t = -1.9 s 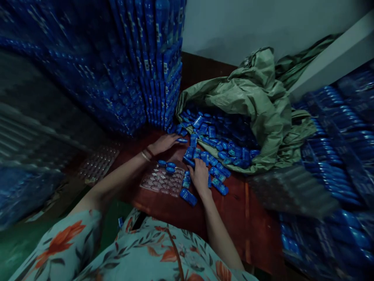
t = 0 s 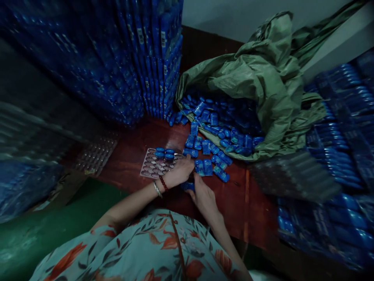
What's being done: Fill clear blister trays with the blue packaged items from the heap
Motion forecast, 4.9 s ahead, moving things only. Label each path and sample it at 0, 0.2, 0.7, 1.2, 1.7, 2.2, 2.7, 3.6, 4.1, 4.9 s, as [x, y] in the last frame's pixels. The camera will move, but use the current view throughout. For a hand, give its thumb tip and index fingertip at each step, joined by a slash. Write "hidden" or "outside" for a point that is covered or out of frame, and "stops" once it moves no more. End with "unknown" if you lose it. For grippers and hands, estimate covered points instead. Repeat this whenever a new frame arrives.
small blue packet: [188, 187] [191, 185] [173, 164] [167, 164] [169, 160] [168, 155] stops
small blue packet: [185, 174] [184, 175] [168, 168] [153, 161] [158, 157] stops
small blue packet: hidden hidden hidden hidden hidden hidden [192, 142] [181, 162] [168, 163] [167, 162]
small blue packet: hidden hidden hidden [189, 152] [189, 152] [189, 152] [177, 157] [155, 167] [156, 162] [156, 161]
left hand: [188, 168]/[191, 166] [179, 175]/[183, 173] [147, 158]/[154, 155] [145, 167]/[154, 162] [152, 163]/[158, 161] [155, 161]/[162, 158] [192, 157]/[195, 154] [147, 171]/[154, 164] [153, 168]/[161, 166] [205, 175]/[201, 161]
right hand: [190, 188]/[191, 174] [194, 189]/[191, 178] [173, 167]/[174, 160] [174, 169]/[167, 165] [176, 165]/[169, 163] [170, 161]/[163, 157] [199, 144]/[190, 138] [180, 165]/[181, 157] [173, 168]/[166, 164] [209, 164]/[212, 157]

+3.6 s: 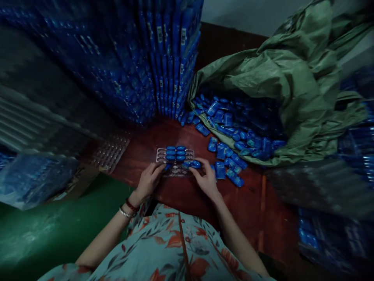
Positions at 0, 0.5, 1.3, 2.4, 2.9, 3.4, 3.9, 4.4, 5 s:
small blue packet: [193, 164] [179, 164] stops
small blue packet: hidden [220, 171] [220, 166] [181, 169] [179, 168] stops
small blue packet: hidden [210, 173] [216, 174] [167, 168] [167, 167] stops
small blue packet: hidden hidden hidden hidden hidden [223, 173] [217, 186] [197, 184] [177, 177]
small blue packet: hidden hidden hidden hidden [212, 145] [211, 144] [200, 183] [157, 171] [165, 171]
left hand: [158, 171]/[166, 164] [165, 168]/[172, 167] [218, 179]/[213, 163] [163, 174]/[171, 172] [175, 177]/[189, 170] [213, 151]/[217, 143] [195, 187]/[200, 176] [152, 174]/[154, 169] [161, 177]/[170, 176]
right hand: [192, 167]/[193, 159] [184, 169]/[178, 165] [222, 167]/[225, 159] [184, 173]/[176, 168] [215, 153]/[215, 146] [220, 173]/[224, 164] [219, 178]/[218, 174] [198, 184]/[198, 180] [183, 181]/[178, 173]

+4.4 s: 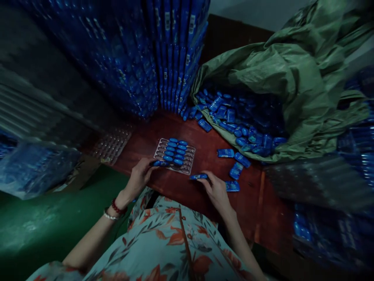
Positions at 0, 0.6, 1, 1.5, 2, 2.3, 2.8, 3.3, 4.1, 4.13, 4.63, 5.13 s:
small blue packet: [199, 177] [179, 170] [178, 163] [179, 166] stops
small blue packet: [160, 163] [167, 164] stops
small blue packet: [205, 125] [205, 125] [205, 125] [205, 125] [205, 125] [201, 126] [159, 129] [154, 136] [163, 134] [163, 134] [163, 134] hidden
small blue packet: hidden hidden hidden hidden [243, 158] [237, 156] [229, 152] [214, 147] [190, 140] stops
small blue packet: [226, 153] [226, 153] [226, 153] [216, 151] [207, 152] [200, 155] stops
left hand: [154, 167]/[157, 161] [163, 170]/[172, 169] [164, 164]/[167, 164] [183, 133]/[185, 133] [200, 128]/[205, 121] [198, 127]/[201, 125] [158, 131]/[157, 129] [155, 134]/[157, 134] [160, 141]/[168, 140] [160, 141]/[168, 140] [159, 140]/[166, 139] [164, 141]/[171, 140]
right hand: [199, 177]/[198, 174] [184, 174]/[180, 167] [180, 169]/[176, 163] [217, 152]/[221, 146] [208, 154]/[209, 147] [231, 142]/[228, 142] [228, 155]/[233, 153] [211, 147]/[213, 141] [194, 143]/[187, 139] [194, 143]/[188, 140] [197, 143]/[191, 141] [191, 140]/[189, 142]

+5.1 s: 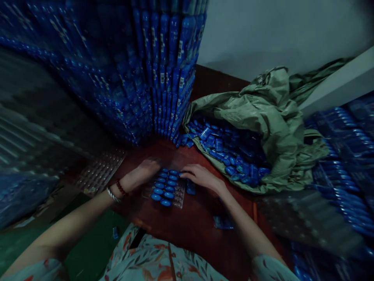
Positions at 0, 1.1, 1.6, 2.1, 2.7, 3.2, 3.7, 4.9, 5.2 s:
small blue packet: hidden hidden [176, 157] [165, 166] [148, 181] [151, 178] stops
small blue packet: hidden hidden [196, 173] [191, 178] [184, 186] stops
small blue packet: hidden hidden hidden hidden [197, 173] [197, 173] [197, 172] [206, 193] [183, 192]
small blue packet: [191, 187] [191, 187] [191, 187] [191, 187] [191, 187] [191, 187] [191, 187] [196, 210] [156, 205]
left hand: [156, 170]/[163, 169] [182, 161]/[182, 160] [176, 162]/[182, 153] [169, 153]/[172, 150] [141, 184]/[148, 179] [146, 183]/[154, 183] [165, 198]/[176, 191] [193, 222]/[203, 219] [149, 216]/[160, 205]
right hand: [182, 170]/[181, 172] [192, 149]/[185, 142] [203, 171]/[194, 164] [191, 166]/[185, 158] [189, 189]/[184, 186] [189, 188]/[178, 184] [202, 174]/[198, 165] [210, 195]/[212, 189] [188, 197]/[184, 191]

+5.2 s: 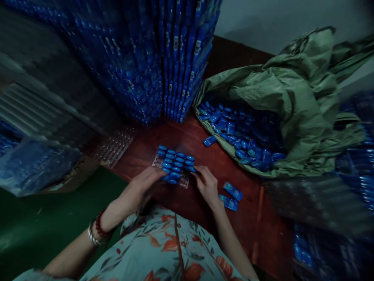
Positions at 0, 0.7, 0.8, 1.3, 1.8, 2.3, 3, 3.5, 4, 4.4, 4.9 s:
clear blister tray: [173, 169] [173, 169] [173, 169] [173, 169] [173, 169] [173, 169] [173, 169] [173, 169] [173, 169] [189, 162] [195, 161]
small blue packet: [165, 175] [158, 160] [158, 159] stops
small blue packet: [209, 140] [209, 140] [209, 140] [209, 140] [219, 158] [257, 186] [190, 172] [188, 169] [205, 167] stops
small blue packet: [229, 203] [229, 203] [229, 203] [229, 203] [229, 203] [222, 198] [167, 198] [155, 166] [162, 162] [175, 155] [182, 154]
small blue packet: [233, 190] [233, 190] [233, 190] [233, 190] [233, 190] [233, 190] [233, 190] [233, 190] [232, 189] [208, 174] [205, 172]
left hand: [158, 183]/[169, 174] [151, 164]/[161, 160] [152, 164]/[162, 162] [153, 162]/[161, 153] [162, 185]/[168, 177] [235, 208]/[236, 206] [165, 198]/[169, 195] [151, 167]/[157, 164] [156, 166]/[162, 166] [171, 158]/[178, 156] [179, 157]/[184, 157]
right hand: [196, 173]/[192, 168] [194, 170]/[185, 164] [193, 170]/[185, 164] [209, 154]/[200, 145] [225, 159]/[217, 155] [260, 183]/[266, 181] [197, 177]/[188, 172] [193, 175]/[186, 167] [236, 190]/[236, 184] [212, 179]/[209, 172] [206, 176]/[201, 172]

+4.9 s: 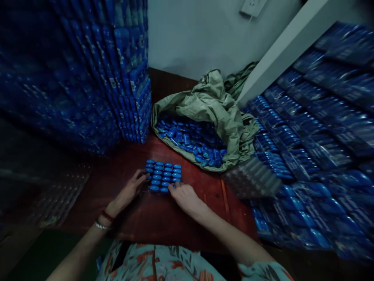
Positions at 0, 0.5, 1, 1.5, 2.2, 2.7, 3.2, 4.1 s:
small blue packet: hidden hidden [179, 151] [155, 153] [129, 166] [136, 186] [144, 183] [146, 184]
small blue packet: hidden hidden hidden hidden [171, 155] [188, 194] [176, 195] [177, 189]
left hand: [145, 181]/[152, 179] [176, 151]/[179, 147] [174, 153]/[182, 152] [155, 154]/[155, 153] [128, 167]/[127, 163] [132, 191]/[134, 187] [141, 189]/[149, 189] [144, 189]/[149, 184]
right hand: [176, 190]/[171, 188] [202, 153]/[206, 147] [186, 161]/[184, 154] [181, 157]/[182, 150] [170, 159]/[168, 153] [191, 197]/[193, 190] [182, 201]/[176, 196] [180, 197]/[173, 190]

